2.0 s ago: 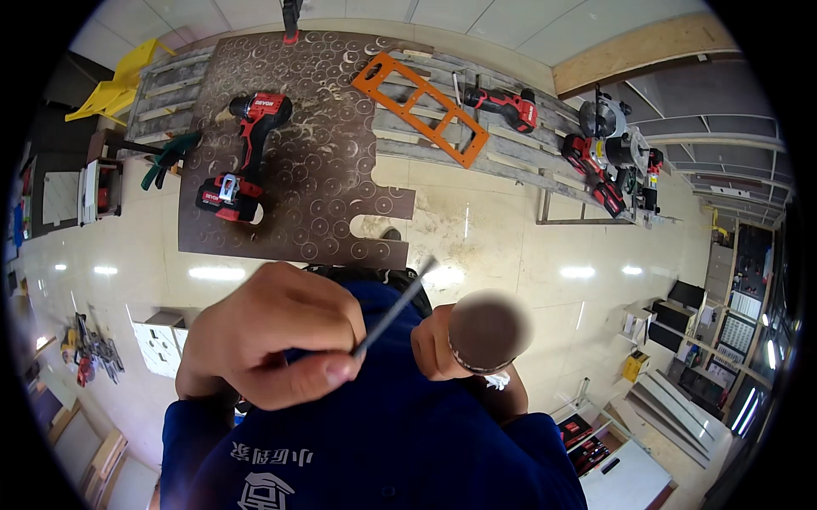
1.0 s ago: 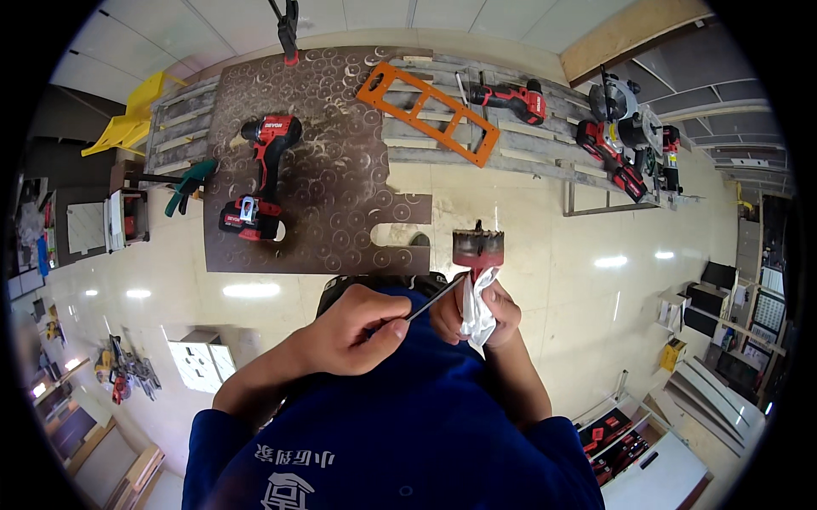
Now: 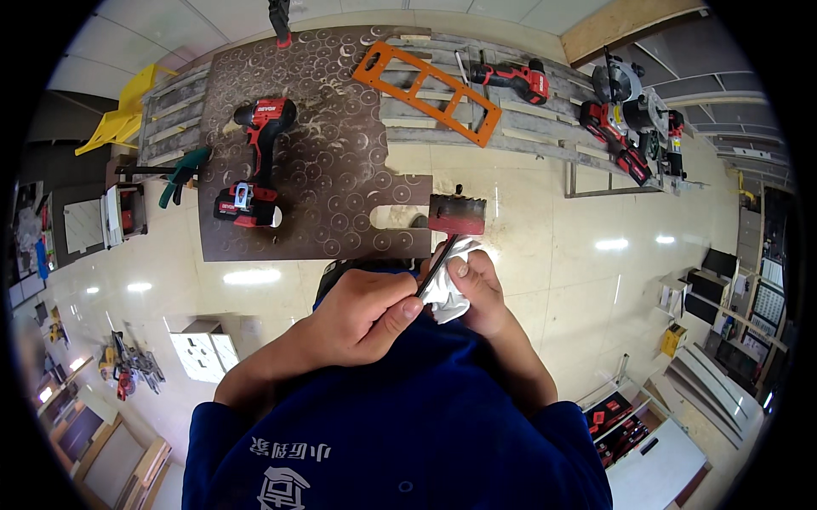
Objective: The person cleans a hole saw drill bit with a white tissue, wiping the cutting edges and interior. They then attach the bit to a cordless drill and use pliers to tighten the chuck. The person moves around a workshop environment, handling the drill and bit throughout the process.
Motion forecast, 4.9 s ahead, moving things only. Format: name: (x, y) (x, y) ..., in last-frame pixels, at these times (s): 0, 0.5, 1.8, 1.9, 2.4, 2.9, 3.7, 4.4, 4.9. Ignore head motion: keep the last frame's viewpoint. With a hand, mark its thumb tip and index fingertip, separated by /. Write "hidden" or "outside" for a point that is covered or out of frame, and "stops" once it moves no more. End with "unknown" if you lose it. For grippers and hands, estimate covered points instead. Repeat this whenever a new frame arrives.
red hole saw bit: (457, 215) (463, 216) (431, 242) (429, 245) (444, 232) (422, 237) (433, 250) (433, 237) (445, 220)
white tissue: (448, 283) (434, 269) (438, 287) (432, 282) (428, 271) (426, 263) hidden hidden hidden
left hand: (427, 308)/(397, 314) (430, 299)/(419, 300) (413, 293)/(413, 292) (413, 278)/(413, 276) (412, 250)/(406, 246) (411, 255)/(414, 248) (413, 240)/(414, 230) (422, 220)/(426, 205) (422, 210)/(428, 195)
right hand: (457, 261)/(428, 270) (438, 264)/(423, 271) (443, 284)/(402, 277) (432, 279)/(404, 267) (427, 253)/(423, 238) (416, 266)/(417, 252) (425, 254)/(421, 243) (436, 226)/(437, 219) (436, 215)/(435, 208)

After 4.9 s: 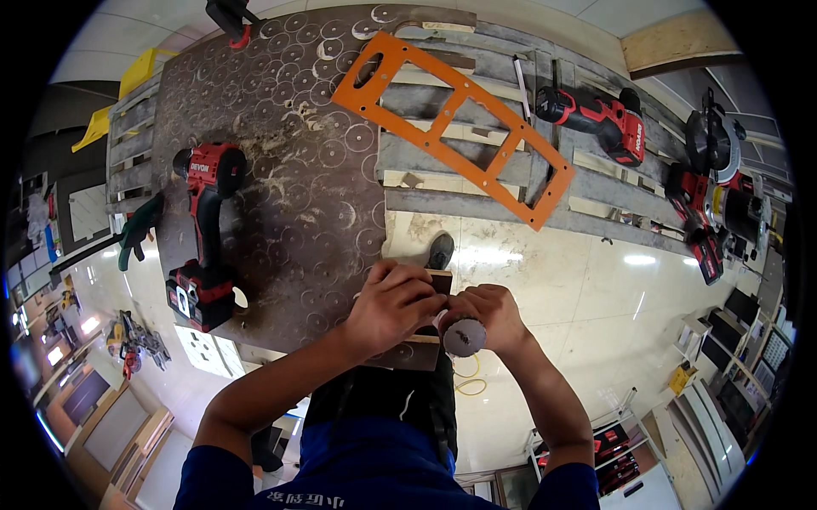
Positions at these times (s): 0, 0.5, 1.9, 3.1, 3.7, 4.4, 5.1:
red hole saw bit: (461, 334) (478, 354) (616, 369) (633, 183) (659, 211) (630, 269) (559, 289)
white tissue: hidden (447, 354) (611, 385) (631, 202) hidden hidden hidden
thin black hex key: hidden hidden (601, 179) (617, 205) stops
left hand: (431, 314)/(442, 301) (423, 334)/(426, 326) (582, 185)/(573, 176) (585, 247)/(582, 241) (652, 239)/(650, 218) (638, 291)/(640, 273) (571, 322)/(559, 304)
right hand: (450, 322)/(449, 317) (450, 361)/(452, 347) (606, 384)/(603, 383) (628, 202)/(622, 208) (653, 225)/(651, 223) (629, 277)/(625, 269) (558, 310)/(543, 284)

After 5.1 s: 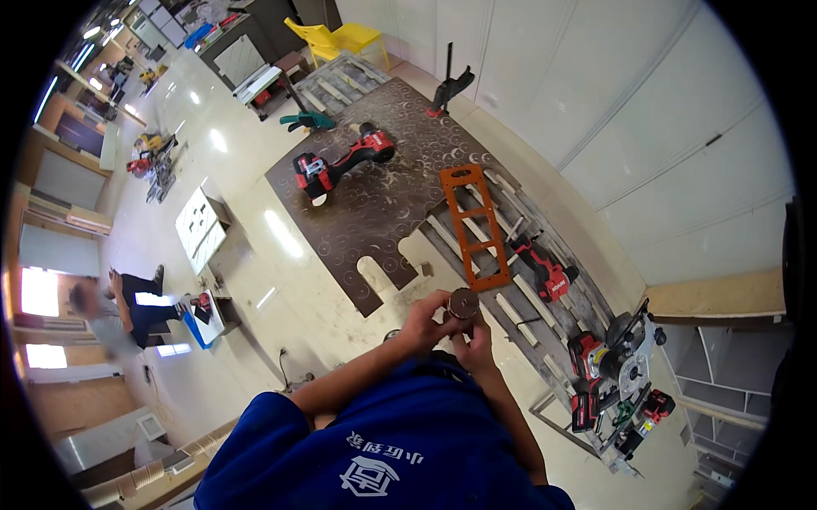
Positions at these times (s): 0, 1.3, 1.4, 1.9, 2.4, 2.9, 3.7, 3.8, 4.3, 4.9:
red hole saw bit: (463, 305) (339, 316) (313, 324) (199, 341) (194, 339) (212, 323) (293, 296) (309, 303) (377, 391) (481, 427)
white tissue: hidden hidden hidden (225, 351) hidden hidden hidden hidden (360, 371) (453, 416)
large red and black cordless drill: (345, 161) (345, 161) (345, 161) (345, 161) (356, 167) (348, 165) (377, 366) (401, 395) (475, 443) (534, 441)
left hand: (459, 323)/(459, 304) (348, 332)/(344, 327) (329, 339)/(326, 331) (217, 346)/(217, 339) (206, 347)/(207, 342) (224, 332)/(227, 327) (288, 300)/(283, 290) (299, 307)/(294, 296) (360, 370)/(361, 366) (445, 417)/(450, 411)
right hand: (456, 326)/(457, 302) (455, 313)/(447, 307) (447, 307)/(438, 302) (374, 198)/(374, 194) (372, 155)/(368, 159) (359, 153)/(361, 154) (395, 366)/(398, 356) (408, 396)/(419, 375) (454, 433)/(461, 424) (527, 435)/(528, 418)

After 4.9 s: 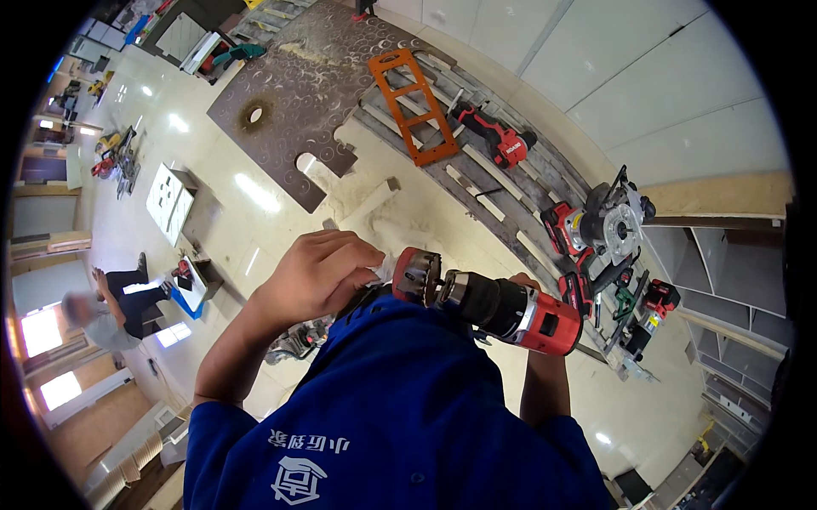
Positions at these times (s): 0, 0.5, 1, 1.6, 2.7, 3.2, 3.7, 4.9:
red hole saw bit: (416, 277) (209, 202) (271, 131) (318, 88) (303, 114) stops
white tissue: (382, 270) (244, 245) (280, 156) (303, 112) (294, 115) (295, 120) (287, 139) (261, 181)
large red and black cordless drill: (508, 312) (436, 271) (429, 250) (470, 220) (420, 281) (460, 298) (490, 253) (510, 178)
left hand: (374, 275)/(374, 261) (230, 228)/(243, 222) (277, 149)/(274, 150) (303, 103)/(298, 102) (290, 107)/(289, 104) (291, 116)/(290, 116) (281, 135)/(279, 140) (257, 175)/(261, 172)
right hand: (502, 312)/(501, 293) (426, 305)/(416, 263) (415, 264)/(427, 235) (446, 238)/(453, 220) (402, 295)/(418, 283) (476, 274)/(493, 264) (514, 216)/(537, 204) (496, 194)/(519, 181)

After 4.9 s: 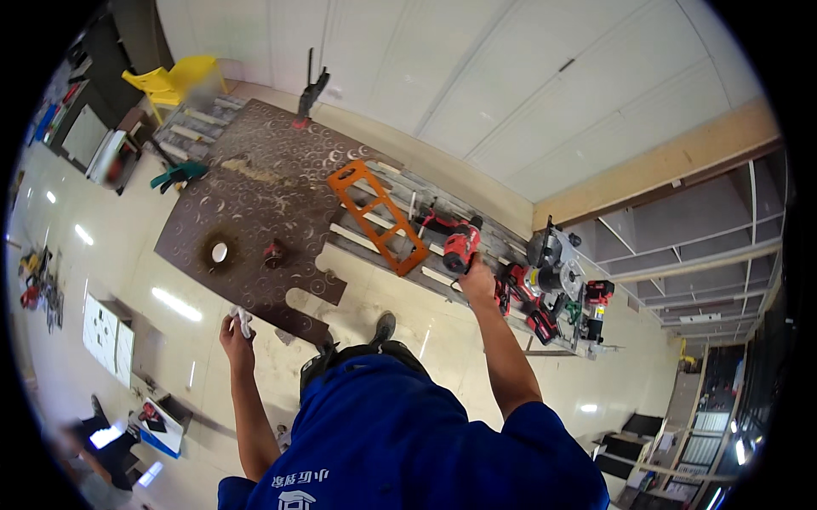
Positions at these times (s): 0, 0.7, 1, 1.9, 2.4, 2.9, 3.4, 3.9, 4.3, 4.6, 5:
white tissue: (243, 321) (254, 313) (247, 318) (264, 436) (205, 471) hidden hidden hidden hidden hidden hidden
large red and black cordless drill: (470, 259) (452, 267) (437, 260) hidden hidden hidden hidden hidden hidden hidden hidden
left hand: (237, 316)/(238, 312) (248, 308)/(251, 306) (242, 313)/(245, 308) (260, 438)/(260, 436) (196, 471)/(200, 469) (190, 460)/(190, 459) (156, 444)/(159, 443) (144, 415)/(147, 419) (149, 403)/(159, 411) (145, 404)/(152, 408) (138, 411)/(139, 403)
right hand: (461, 275)/(476, 258) (450, 281)/(461, 262) (449, 285)/(458, 255) (302, 329)/(292, 329) (220, 397)/(216, 396) (194, 346)/(198, 346) (124, 360)/(125, 357) (132, 372)/(133, 371) (157, 384)/(159, 385) (152, 382)/(153, 382) (145, 389)/(148, 390)

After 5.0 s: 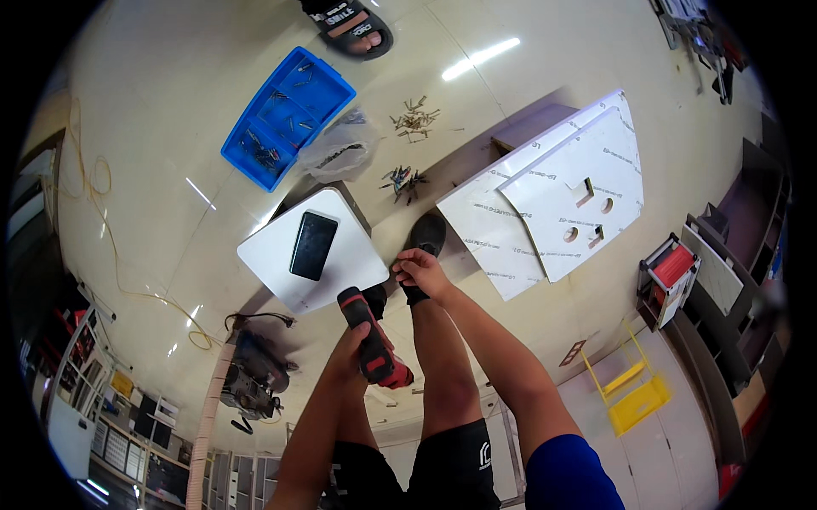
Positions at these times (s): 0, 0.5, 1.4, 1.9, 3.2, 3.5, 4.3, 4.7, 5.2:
compact red Devon drill: (371, 340) (365, 337) (366, 324) (362, 325) hidden hidden outside outside outside
metal twist drill bit: hidden hidden hidden (447, 146) hidden hidden outside outside outside
left hand: (365, 324)/(380, 336) (356, 339)/(386, 335) (363, 329)/(384, 322) (366, 336)/(381, 326) unknown
right hand: (402, 260)/(398, 254) (408, 154)/(410, 128) (370, 167)/(366, 140) (440, 148)/(449, 147) unknown

